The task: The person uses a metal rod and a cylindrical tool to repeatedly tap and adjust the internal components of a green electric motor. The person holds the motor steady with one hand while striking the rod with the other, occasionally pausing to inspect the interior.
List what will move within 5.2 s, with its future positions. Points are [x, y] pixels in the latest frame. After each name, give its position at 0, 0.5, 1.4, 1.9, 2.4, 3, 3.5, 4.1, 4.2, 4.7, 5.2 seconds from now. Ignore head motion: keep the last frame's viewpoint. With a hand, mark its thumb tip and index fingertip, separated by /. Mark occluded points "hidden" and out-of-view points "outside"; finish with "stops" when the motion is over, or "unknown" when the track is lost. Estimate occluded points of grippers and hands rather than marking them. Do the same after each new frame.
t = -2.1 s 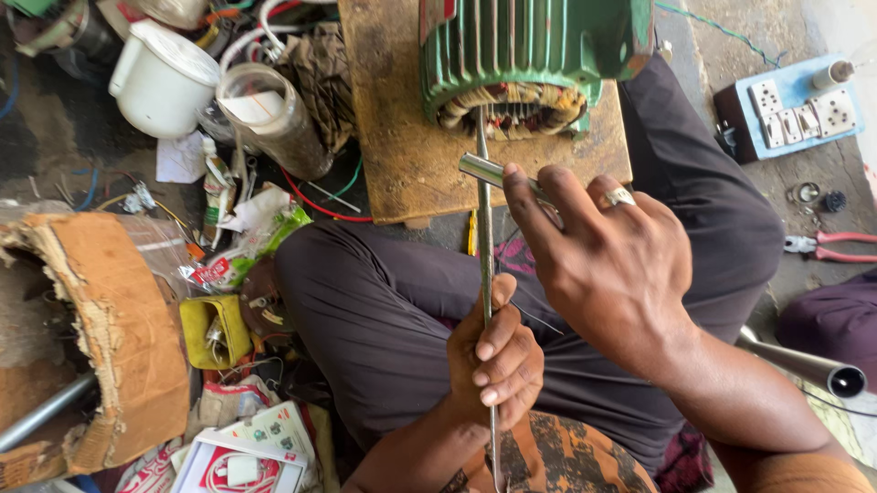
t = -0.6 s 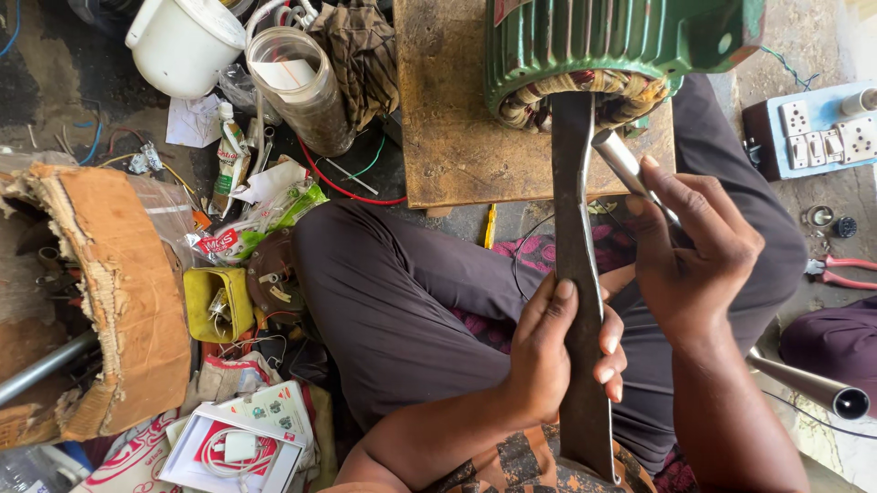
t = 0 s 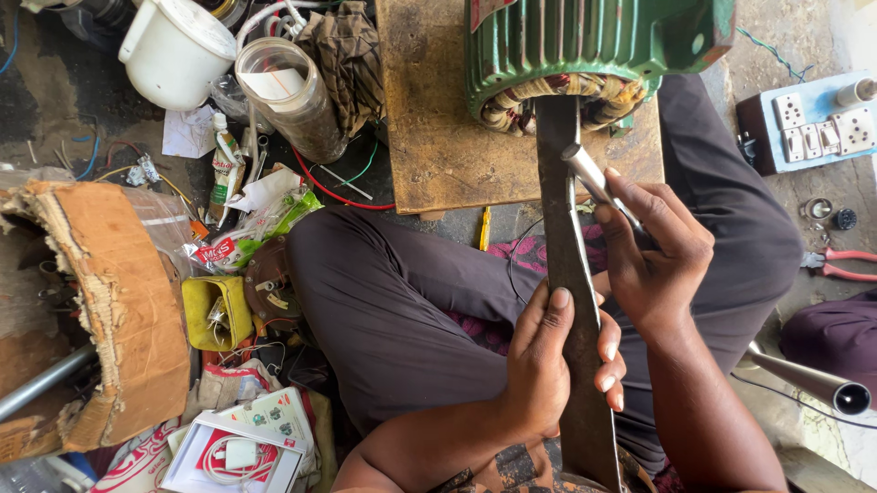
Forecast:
long flat dark metal bar: [571, 283] [574, 286] [575, 278] [564, 278] [564, 275] [551, 288] [558, 290] [510, 302] [510, 300] [516, 298] [518, 298]
short shiny steel cylinder: [600, 188] [603, 186] [615, 185] [584, 180] [584, 172] [588, 205] [613, 201] [562, 217] [547, 219] [550, 203] [551, 176]
left hand: [557, 290]/[594, 297] [559, 286]/[597, 294] [557, 271]/[595, 278] [543, 270]/[584, 277] [544, 268]/[585, 276] [536, 292]/[575, 300] [536, 290]/[574, 321] [504, 296]/[523, 302] [506, 297]/[524, 304] [512, 306]/[534, 308] [511, 303]/[531, 314]
right hand: [601, 206]/[612, 175] [605, 206]/[616, 175] [616, 201]/[630, 179] [595, 203]/[601, 165] [599, 204]/[601, 170] [592, 224]/[601, 190] [621, 215]/[635, 193] [595, 230]/[585, 207] [588, 244]/[567, 210] [588, 251]/[564, 191] [589, 231]/[566, 162]

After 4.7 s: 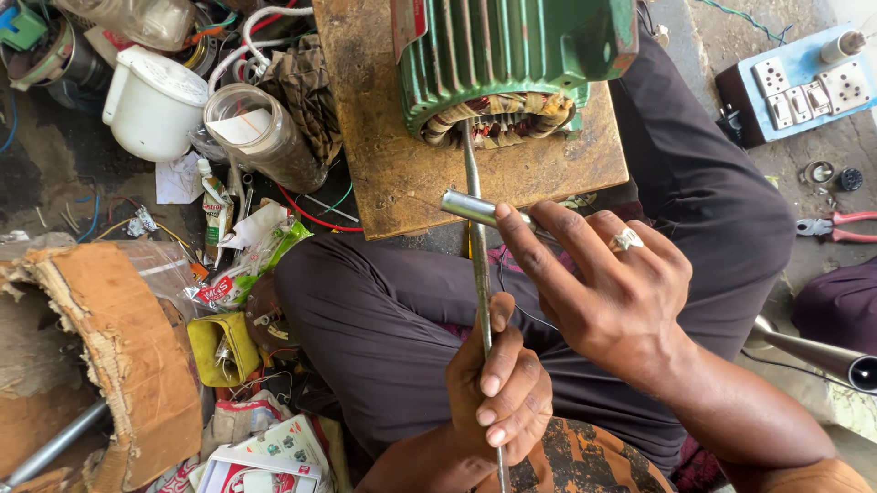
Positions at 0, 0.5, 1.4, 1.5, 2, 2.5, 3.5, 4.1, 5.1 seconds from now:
long flat dark metal bar: [484, 308] [487, 308] [524, 296] [517, 301] [533, 296] [534, 297] [540, 295] [543, 297] [536, 289]
short shiny steel cylinder: [493, 215] [494, 187] [534, 184] [525, 195] [590, 197] [565, 205] [549, 188] [549, 188] [559, 166]
left hand: [482, 316]/[500, 317] [483, 313]/[499, 322] [504, 296]/[535, 310] [500, 300]/[527, 312] [515, 300]/[553, 326] [518, 307]/[557, 313] [523, 299]/[560, 310] [526, 300]/[562, 304] [512, 277]/[548, 305]
right hand: [540, 255]/[501, 202] [543, 234]/[503, 173] [578, 222]/[544, 188] [554, 216]/[532, 191] [605, 213]/[609, 193] [577, 219]/[577, 194] [570, 212]/[563, 175] [570, 214]/[564, 179] [585, 189]/[584, 175]

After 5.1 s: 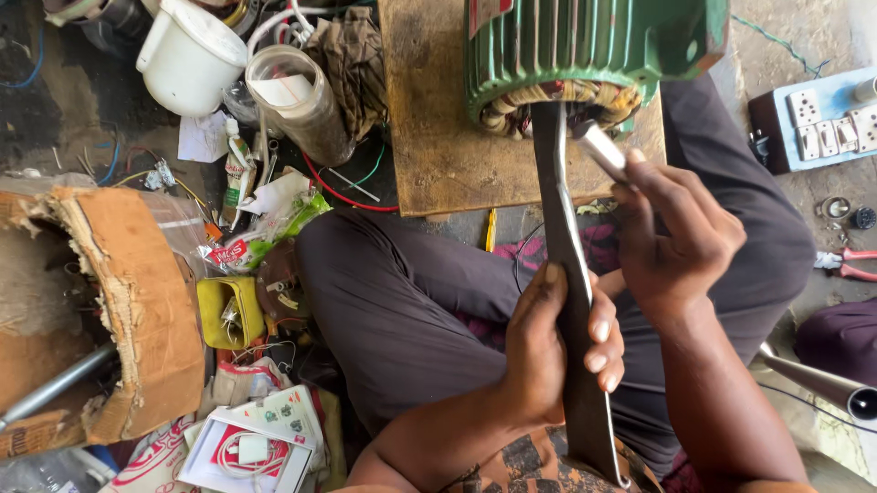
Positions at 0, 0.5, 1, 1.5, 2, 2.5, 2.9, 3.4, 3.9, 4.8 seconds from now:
long flat dark metal bar: [571, 281] [572, 286] [571, 287] [568, 281] [552, 277] [534, 275] [542, 277] [558, 289] stops
short shiny steel cylinder: [612, 160] [650, 167] [605, 171] [610, 182] [649, 177] [602, 177] [591, 163] [623, 194] [618, 214] [580, 194]
left hand: [547, 267]/[582, 297] [548, 278]/[585, 289] [546, 276]/[582, 289] [546, 270]/[584, 278] [532, 266]/[562, 283] [512, 266]/[549, 282] [520, 268]/[558, 282] [540, 283]/[572, 297] [544, 301]/[579, 311] [542, 299]/[579, 308]
right hand: [636, 185]/[638, 171] [656, 179]/[659, 170] [622, 189]/[619, 175] [615, 198]/[623, 186] [648, 207]/[670, 185] [610, 202]/[624, 182] [605, 188]/[607, 162] [625, 209]/[645, 188] [619, 224]/[636, 201] [593, 220]/[598, 188]

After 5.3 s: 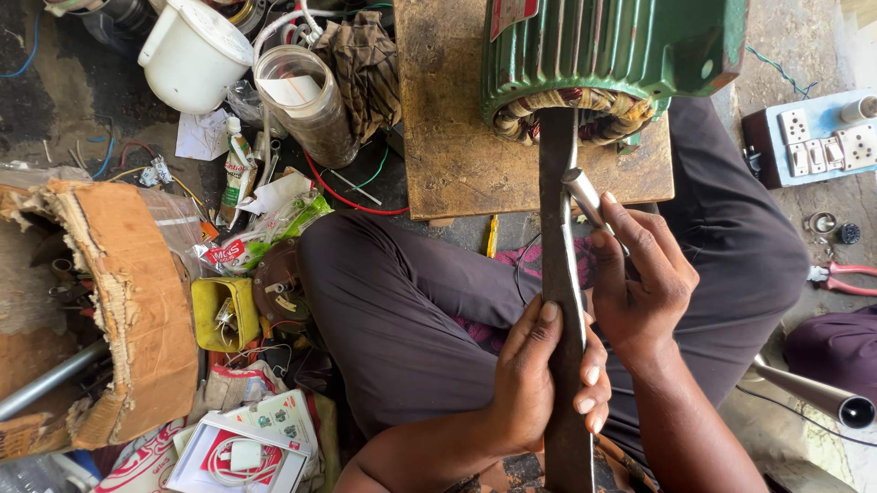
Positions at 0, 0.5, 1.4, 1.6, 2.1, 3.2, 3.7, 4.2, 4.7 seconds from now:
long flat dark metal bar: [563, 296] [565, 296] [565, 297] [569, 298] [566, 299] [540, 300] [522, 306] stops
short shiny steel cylinder: [591, 204] [591, 204] [596, 197] [603, 200] [594, 203] [596, 217] [551, 256] [557, 255] [586, 159]
left hand: [546, 302]/[582, 320] [548, 302]/[584, 320] [548, 303]/[586, 315] [552, 306]/[589, 320] [550, 303]/[588, 315] [517, 303]/[554, 313] [515, 313]/[532, 325] stops
right hand: [600, 229]/[608, 198] [600, 228]/[607, 201] [605, 222]/[610, 192] [609, 222]/[619, 192] [598, 222]/[609, 194] [593, 231]/[617, 208] [587, 273]/[581, 237] [591, 269]/[585, 243] [644, 156]/[610, 138]

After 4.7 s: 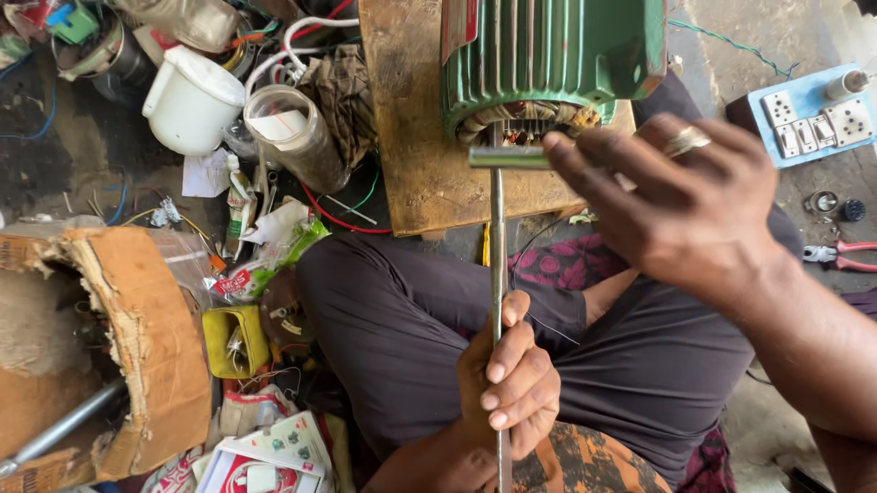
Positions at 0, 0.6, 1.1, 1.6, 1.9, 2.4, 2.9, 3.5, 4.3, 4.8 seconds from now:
long flat dark metal bar: [497, 304] [498, 304] [513, 297] [511, 297] [532, 292] [543, 292] stops
short shiny steel cylinder: [534, 159] [538, 152] [554, 131] [552, 150] [582, 154] [569, 196] stops
left hand: [494, 310]/[508, 316] [497, 309]/[509, 313] [506, 300]/[524, 309] [507, 300]/[523, 306] [507, 294]/[541, 308] [527, 298]/[559, 309] [528, 295]/[560, 313] [527, 297]/[560, 310] [529, 299]/[559, 324] [528, 300]/[561, 312]
right hand: [587, 151]/[553, 138] [606, 139]/[561, 131] [628, 115]/[596, 107] [614, 154]/[573, 135] [635, 157]/[613, 135] [596, 215]/[588, 188] [592, 216]/[586, 197] stops

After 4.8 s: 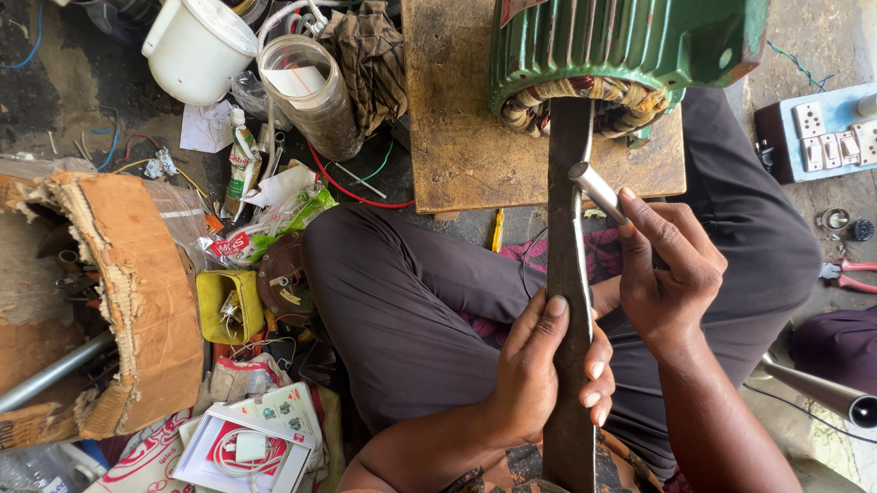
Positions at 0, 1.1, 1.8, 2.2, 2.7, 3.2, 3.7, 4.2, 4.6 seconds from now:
long flat dark metal bar: [569, 288] [569, 288] [565, 288] [567, 290] [565, 296] [562, 297] [547, 292] [566, 306] [594, 309]
short shiny steel cylinder: [606, 197] [631, 203] [627, 197] [639, 197] [602, 195] [630, 196] [678, 228] [593, 262] [598, 231]
left hand: [553, 297]/[586, 313] [554, 298]/[587, 314] [551, 291]/[584, 307] [552, 296]/[583, 313] [553, 303]/[583, 316] [550, 307]/[581, 317] [537, 315]/[560, 325] [510, 298]/[514, 299] [522, 98]/[470, 31]
right hand: [624, 220]/[628, 193] [656, 219]/[662, 198] [635, 220]/[651, 185] [635, 224]/[659, 190] [617, 225]/[620, 187] [634, 220]/[645, 184] [642, 232]/[669, 201] [556, 269]/[585, 264] [567, 252]/[596, 247]

